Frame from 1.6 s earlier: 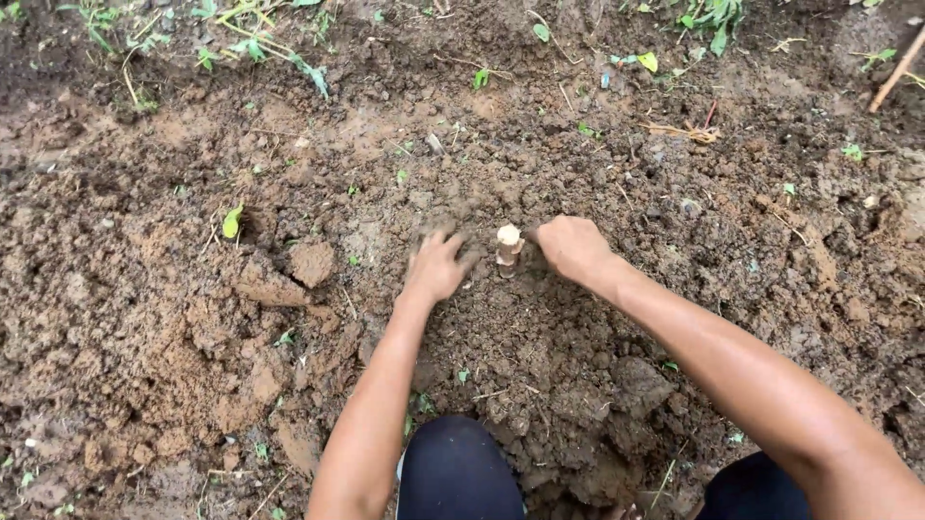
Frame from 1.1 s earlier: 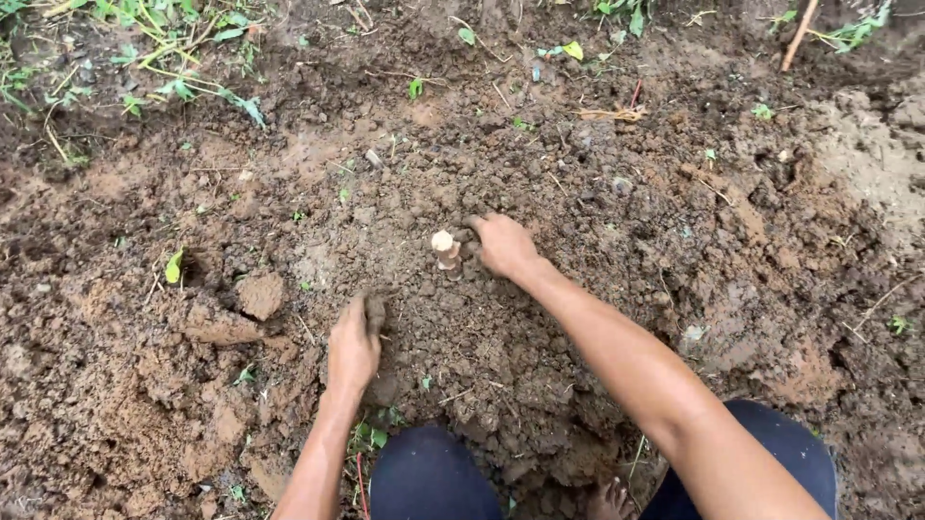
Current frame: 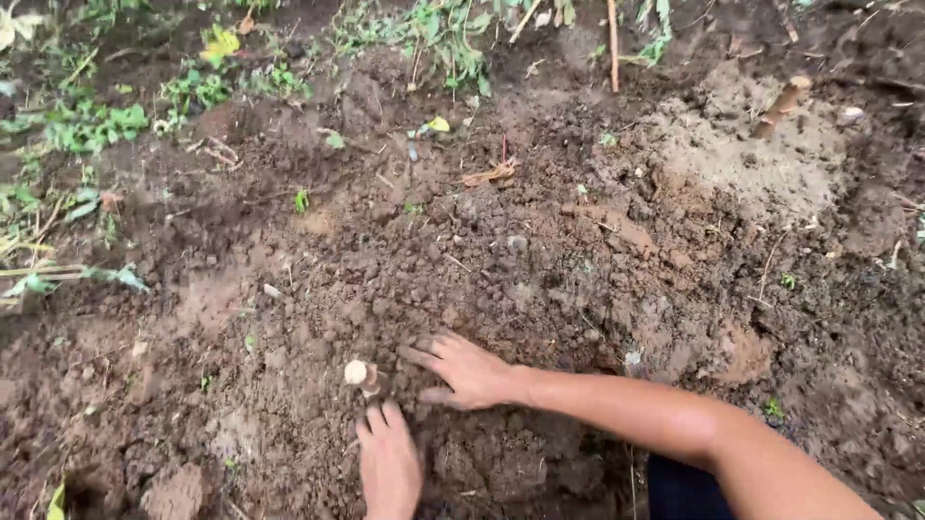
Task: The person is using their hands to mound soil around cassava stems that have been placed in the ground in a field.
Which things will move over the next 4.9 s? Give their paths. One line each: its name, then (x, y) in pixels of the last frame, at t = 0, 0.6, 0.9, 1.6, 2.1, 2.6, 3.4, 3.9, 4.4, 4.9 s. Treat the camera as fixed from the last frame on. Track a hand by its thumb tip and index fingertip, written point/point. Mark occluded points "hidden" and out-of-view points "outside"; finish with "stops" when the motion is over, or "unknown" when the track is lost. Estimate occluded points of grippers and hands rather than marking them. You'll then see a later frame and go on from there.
grey-brown soil clod: outside outside outside outside outside (305, 511) (315, 480) hidden hidden hidden
left hand: (419, 432)/(387, 401) (446, 429)/(376, 421) (394, 418)/(366, 443) (320, 451)/(305, 432) outside (269, 519)/(252, 517) (342, 449)/(317, 452) (382, 443)/(369, 452) (419, 419)/(393, 410) (394, 419)/(367, 421)
right hand: (414, 399)/(397, 347) (427, 391)/(451, 351) (439, 406)/(447, 380) (413, 372)/(424, 335) outside (315, 512)/(325, 471) (427, 372)/(433, 374) (416, 426)/(410, 398) (428, 412)/(423, 404) (388, 451)/(384, 408)

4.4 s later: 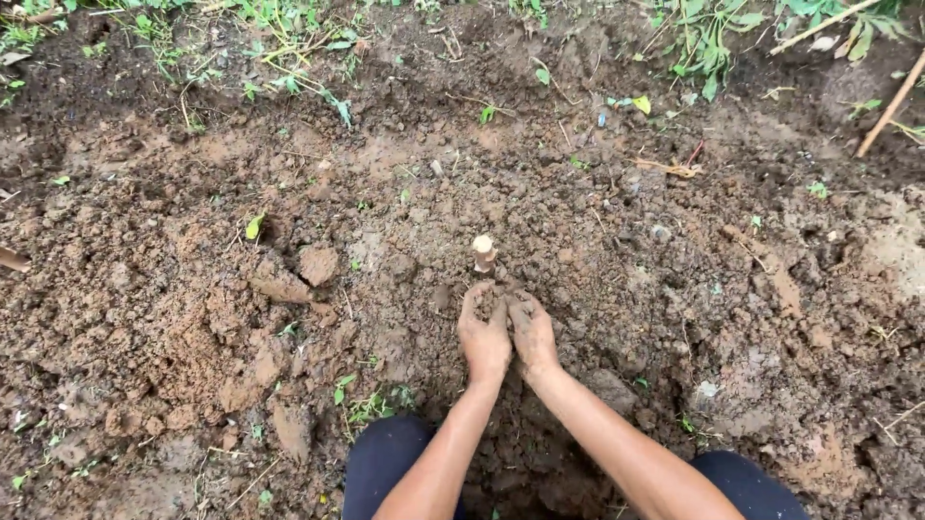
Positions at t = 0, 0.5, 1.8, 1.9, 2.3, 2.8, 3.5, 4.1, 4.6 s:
left hand: (503, 300)/(489, 282) (496, 278)/(469, 278) (381, 256)/(364, 233) (381, 252)/(360, 232) (479, 155)/(475, 164) (453, 158)/(478, 168) (465, 186)/(468, 181) (432, 195)/(438, 191) (442, 291)/(412, 269)
right hand: (511, 302)/(509, 296) (477, 299)/(488, 273) (518, 227)/(525, 215) (495, 241)/(501, 235) (473, 168)/(475, 143) (467, 147)/(480, 139) (496, 198)/(475, 166) (518, 207)/(507, 190) (501, 344)/(519, 288)

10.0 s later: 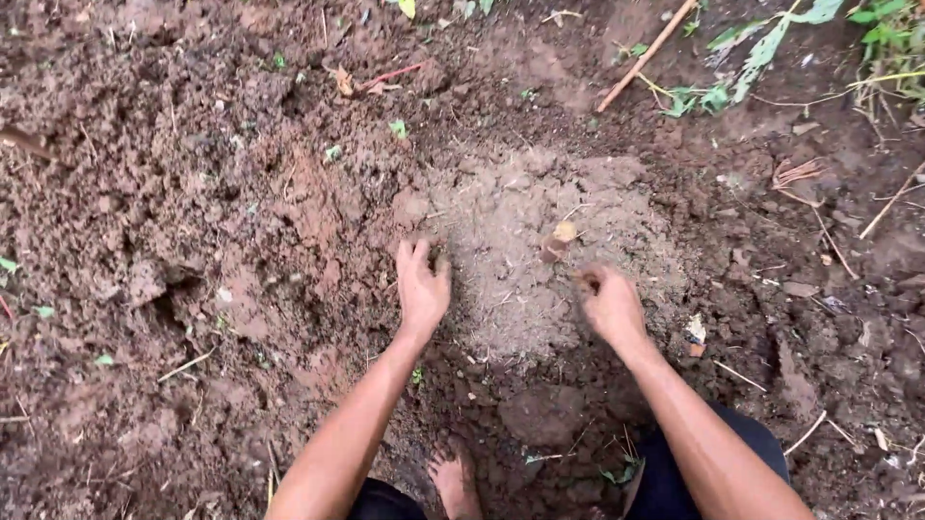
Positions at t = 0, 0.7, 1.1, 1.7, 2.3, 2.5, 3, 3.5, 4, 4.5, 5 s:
handful of dark soil: hidden (524, 368) (501, 360) (516, 317) (575, 320) (579, 319) (575, 317) (587, 311) (576, 314) (584, 323) (593, 320)
left hand: (443, 262)/(440, 248) (501, 337)/(453, 329) (494, 344)/(468, 333) (531, 317)/(488, 296) (577, 326)/(543, 315) (571, 323)/(540, 315) (546, 296)/(532, 301) (556, 311)/(566, 295) (561, 336)/(559, 307) (552, 328)/(560, 303) (583, 438)/(566, 388)
right hand: (578, 293)/(572, 279) (531, 343)/(575, 309) (508, 346)/(524, 324) (516, 320)/(530, 312) (600, 324)/(611, 317) (588, 327)/(602, 300) (581, 308)/(591, 288) (606, 312)/(607, 289) (577, 325)/(588, 299) (599, 344)/(597, 304) (592, 358)/(594, 324)

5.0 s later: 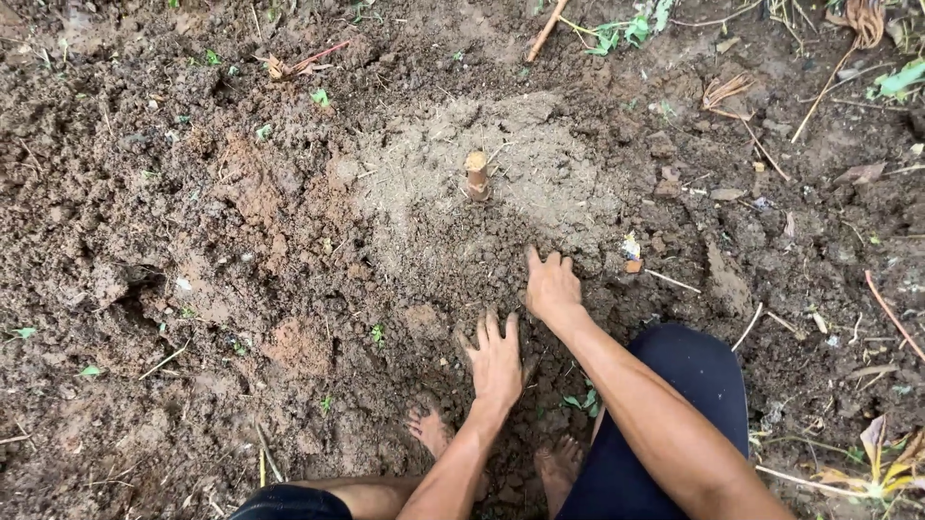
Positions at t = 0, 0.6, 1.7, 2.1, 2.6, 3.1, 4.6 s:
handful of dark soil: (510, 236) (511, 223) (523, 219) (582, 170) (589, 170) (580, 149) (547, 200)
left hand: (535, 361)/(513, 317) (515, 220)/(496, 212) (516, 234)/(497, 194) (565, 143)/(553, 111) (600, 147)/(571, 140) (574, 171)/(569, 135) (568, 249)/(539, 231)
right hand: (534, 285)/(533, 253) (509, 247)/(527, 198) (536, 230)/(533, 188) (586, 162)/(605, 143) (580, 181)/(579, 174) (574, 160)/(573, 131) (541, 198)/(555, 171)

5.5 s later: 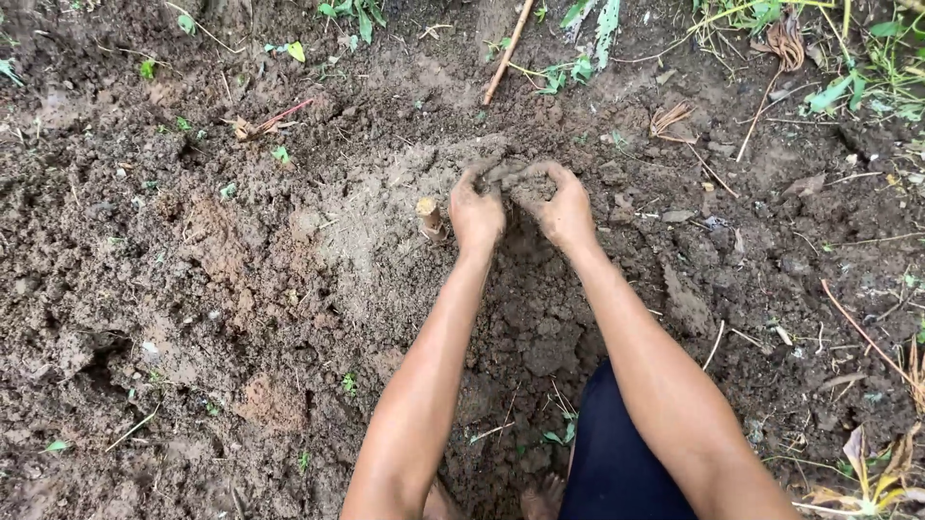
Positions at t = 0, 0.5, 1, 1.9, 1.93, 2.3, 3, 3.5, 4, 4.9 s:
handful of dark soil: (517, 188) (523, 190) (523, 206) (430, 153) (428, 153) (404, 116) (415, 165) (442, 167) (420, 128) (433, 175)
left hand: (501, 193)/(476, 173) (528, 213)/(514, 183) (503, 199)/(504, 190) (411, 140)/(402, 137) (410, 137)/(401, 135) (415, 133)/(397, 114) (391, 181)/(389, 150) (446, 142)/(430, 142) (432, 128)/(413, 104) (416, 193)/(413, 180)
right hand: (526, 201)/(526, 169) (522, 197)/(526, 183) (516, 219)/(520, 203) (453, 174)/(445, 140) (452, 173)/(443, 136) (410, 144)/(406, 95) (452, 165)/(424, 130) (447, 172)/(464, 164) (445, 127)/(445, 126) (466, 205)/(462, 188)

